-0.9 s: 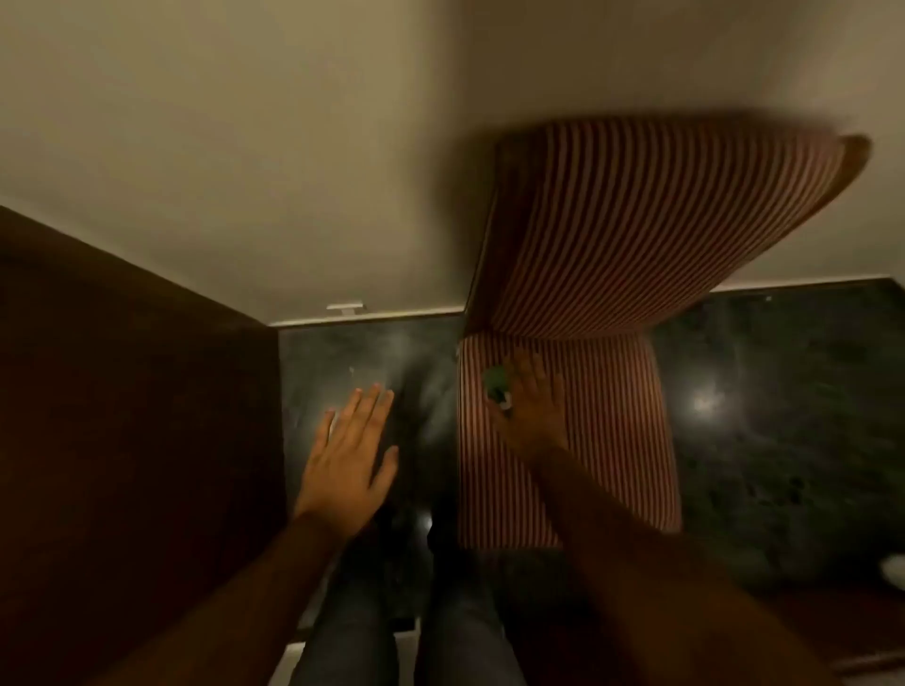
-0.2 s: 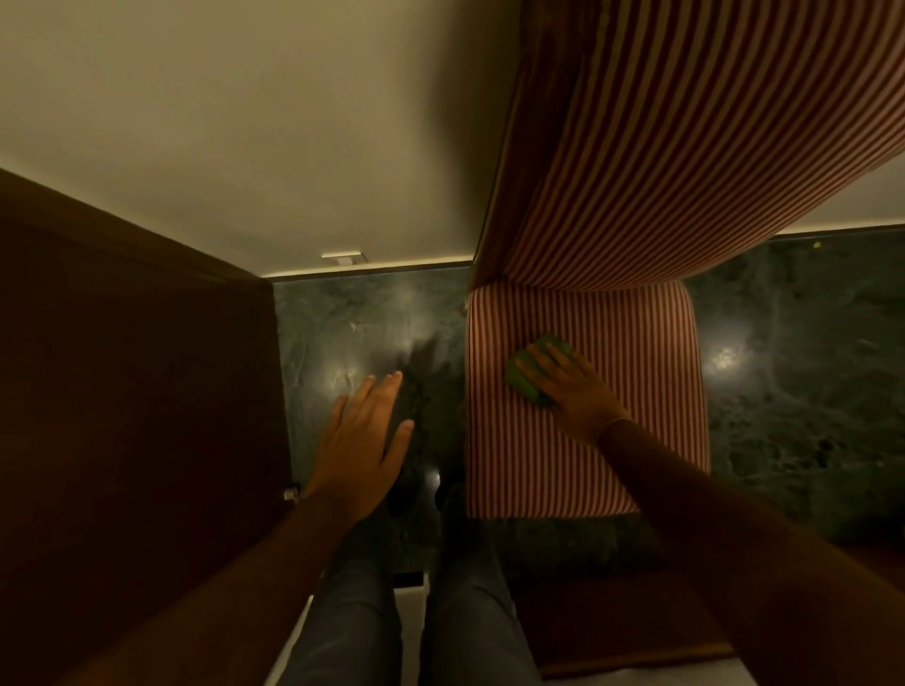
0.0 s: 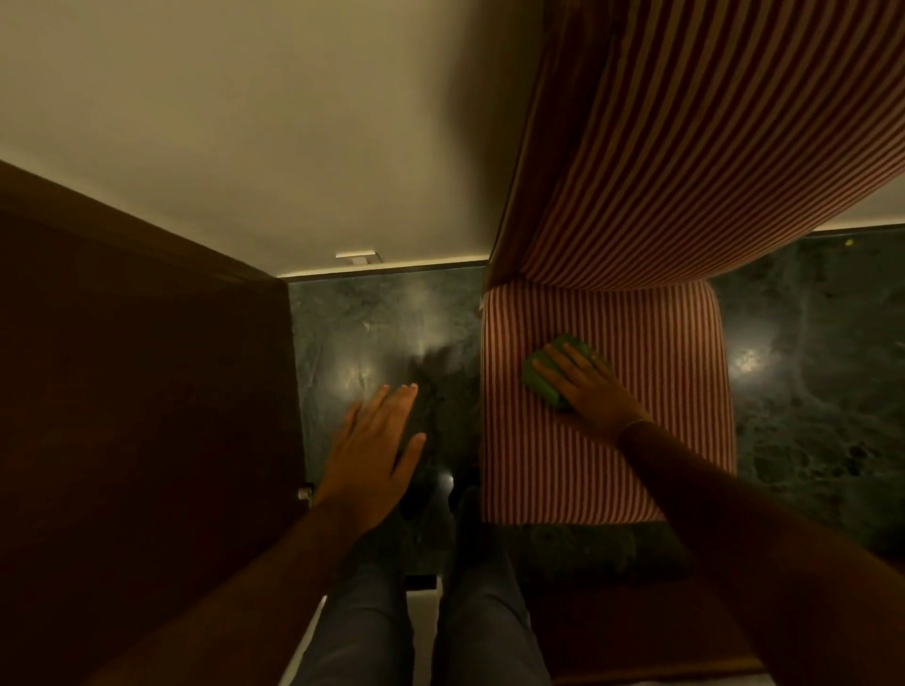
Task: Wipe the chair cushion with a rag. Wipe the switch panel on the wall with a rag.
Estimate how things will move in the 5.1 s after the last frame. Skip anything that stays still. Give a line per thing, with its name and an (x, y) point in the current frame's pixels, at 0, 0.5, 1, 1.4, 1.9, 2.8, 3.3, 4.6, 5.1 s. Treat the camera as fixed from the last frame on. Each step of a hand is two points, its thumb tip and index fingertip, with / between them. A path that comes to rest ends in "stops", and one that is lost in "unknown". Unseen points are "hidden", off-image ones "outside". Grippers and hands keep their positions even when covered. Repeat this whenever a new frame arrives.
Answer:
green rag: (559, 372) (422, 208) hidden hidden hidden hidden hidden hidden hidden
left hand: (418, 426)/(407, 382) (44, 142)/outside unknown
right hand: (557, 408)/(541, 360) (449, 283)/(414, 77) unknown

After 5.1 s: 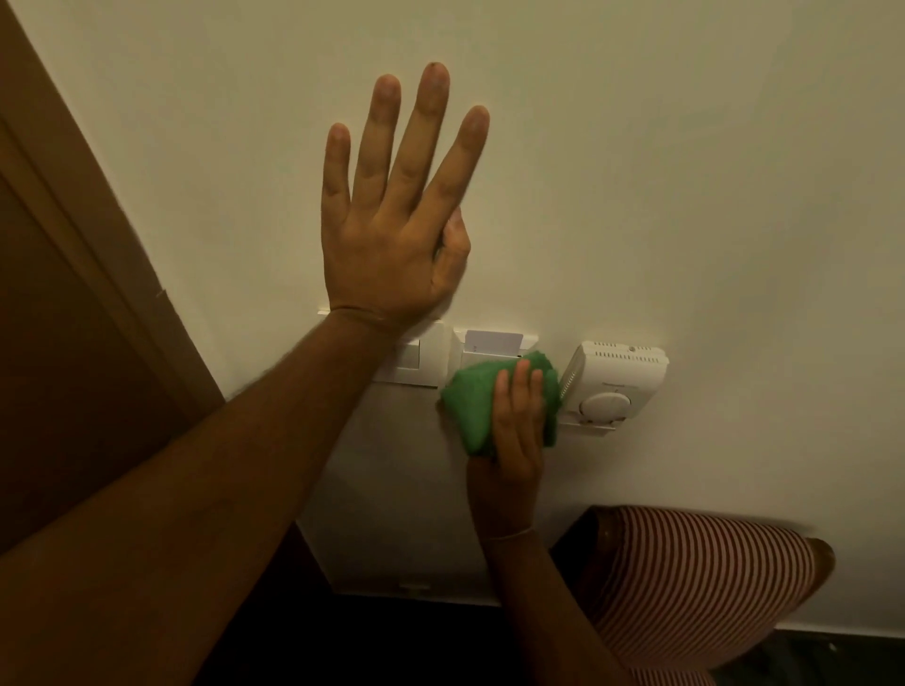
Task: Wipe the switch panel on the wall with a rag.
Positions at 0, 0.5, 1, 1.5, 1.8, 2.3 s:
green rag: (501, 403) (500, 402) (507, 404) (437, 401) (498, 405) (607, 614)
left hand: (439, 195)/(444, 100) (431, 193)/(431, 106) (434, 192)/(432, 106) (432, 194)/(427, 106) (437, 194)/(438, 100) (480, 523)/(470, 456)
right hand: (488, 408)/(517, 372) (493, 412)/(520, 372) (501, 413)/(529, 377) (425, 416)/(436, 369) (481, 415)/(517, 376) (614, 657)/(609, 587)

